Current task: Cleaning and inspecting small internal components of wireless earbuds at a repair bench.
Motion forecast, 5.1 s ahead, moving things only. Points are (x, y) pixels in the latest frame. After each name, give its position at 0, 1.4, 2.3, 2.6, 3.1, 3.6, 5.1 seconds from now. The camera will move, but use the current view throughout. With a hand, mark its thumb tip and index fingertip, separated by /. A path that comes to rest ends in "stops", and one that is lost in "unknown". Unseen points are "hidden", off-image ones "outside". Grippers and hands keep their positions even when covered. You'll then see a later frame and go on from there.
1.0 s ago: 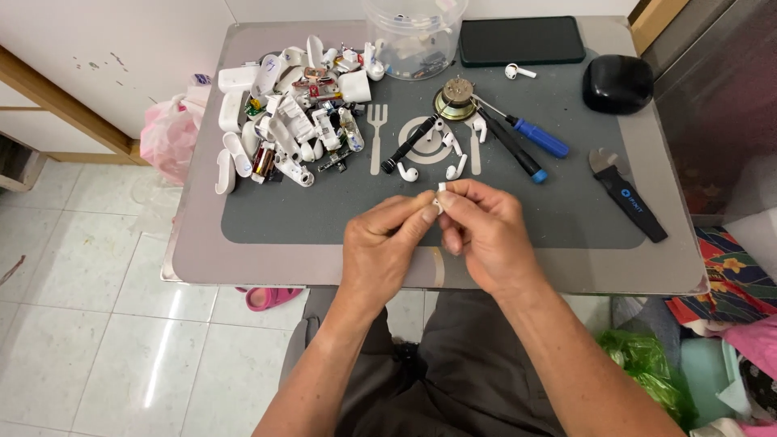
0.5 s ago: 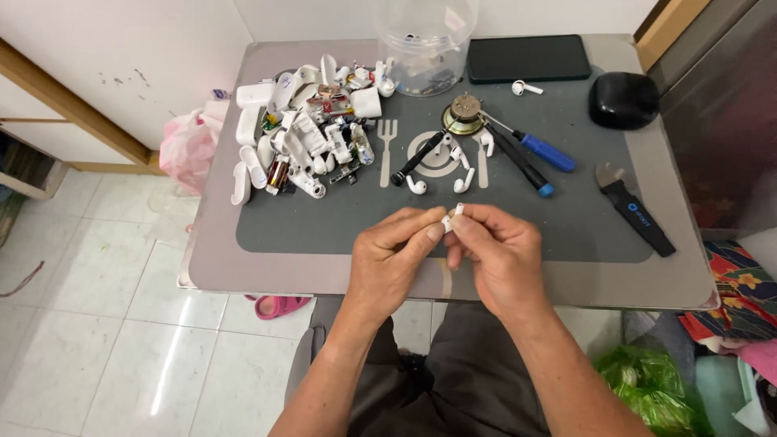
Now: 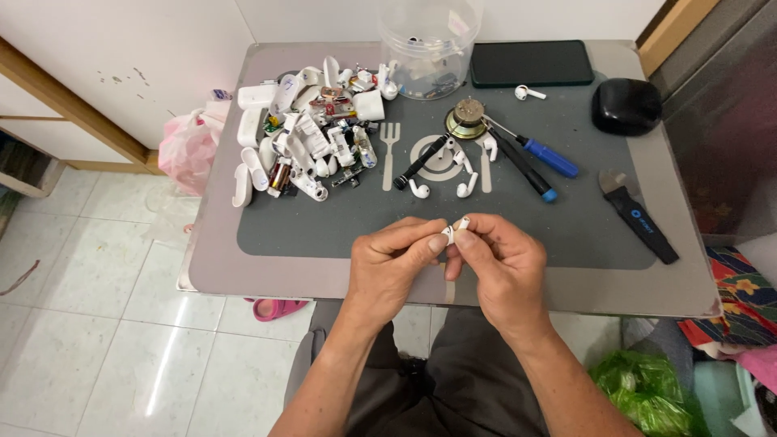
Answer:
white wireless earbud: (454, 229) (461, 223) (461, 243) (451, 245) (446, 246) (437, 225) (440, 211)
left hand: (447, 240)/(447, 219) (451, 242)/(454, 212) (454, 258)/(452, 236) (441, 255)/(443, 233) (432, 245)/(441, 233) (423, 229)/(432, 222) (436, 209)/(436, 199)
right hand: (460, 232)/(453, 228) (470, 219)/(457, 219) (470, 247)/(464, 229) (454, 254)/(450, 244) (446, 253)/(446, 244) (444, 228)/(435, 222) (446, 201)/(446, 196)

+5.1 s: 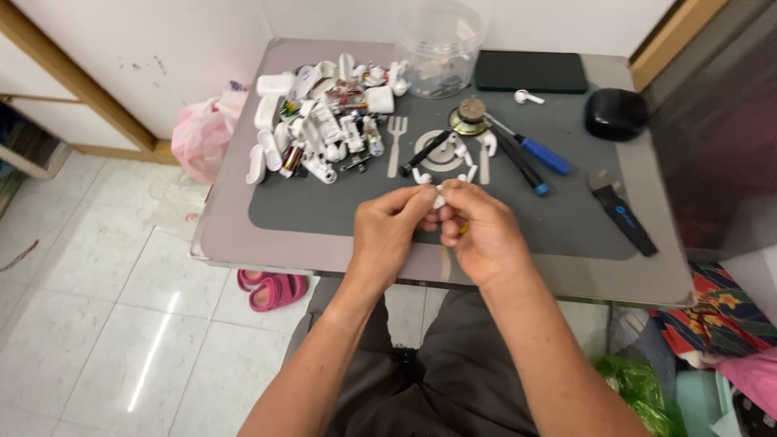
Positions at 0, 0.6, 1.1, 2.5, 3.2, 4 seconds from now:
white wireless earbud: (438, 199) (434, 214) (436, 213) (433, 220) (429, 217) (453, 211)
left hand: (435, 194)/(435, 188) (432, 210)/(430, 200) (430, 209)/(434, 204) (430, 210)/(435, 218) (424, 207)/(428, 230) (444, 199)/(453, 200)
right hand: (444, 191)/(444, 188) (435, 219)/(430, 203) (439, 218)/(435, 221) (438, 222)/(432, 228) (436, 226)/(434, 224) (461, 207)/(452, 225)

